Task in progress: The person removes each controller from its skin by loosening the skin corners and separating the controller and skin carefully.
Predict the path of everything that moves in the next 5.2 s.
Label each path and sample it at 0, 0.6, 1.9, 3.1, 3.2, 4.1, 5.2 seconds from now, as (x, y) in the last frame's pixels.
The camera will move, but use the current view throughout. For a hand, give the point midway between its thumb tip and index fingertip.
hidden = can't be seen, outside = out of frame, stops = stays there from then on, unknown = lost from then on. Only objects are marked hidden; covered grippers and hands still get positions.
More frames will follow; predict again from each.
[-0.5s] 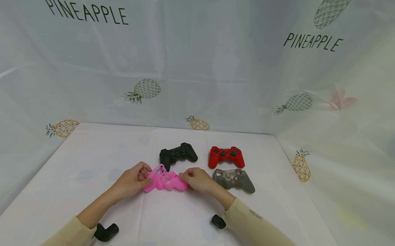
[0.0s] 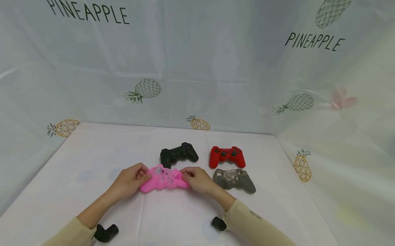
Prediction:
pink silicone controller skin: (164, 179) (166, 171) (169, 174) (156, 182) stops
left hand: (149, 179) (146, 170) (151, 172) (136, 185) (135, 186) (133, 184) (163, 161)
right hand: (180, 178) (184, 172) (187, 173) (175, 182) (175, 183) (177, 183) (190, 150)

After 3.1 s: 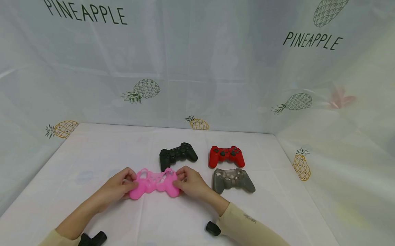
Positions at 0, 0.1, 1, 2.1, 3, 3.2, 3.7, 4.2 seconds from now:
black game controller: (178, 154) (178, 154) (178, 154) (177, 153) (173, 153) (171, 152) (166, 152) (162, 152)
left hand: (135, 186) (135, 186) (132, 184) (162, 161) (158, 158) (156, 154) (151, 153) (148, 153)
right hand: (174, 183) (174, 184) (177, 183) (189, 150) (186, 153) (184, 154) (180, 154) (176, 156)

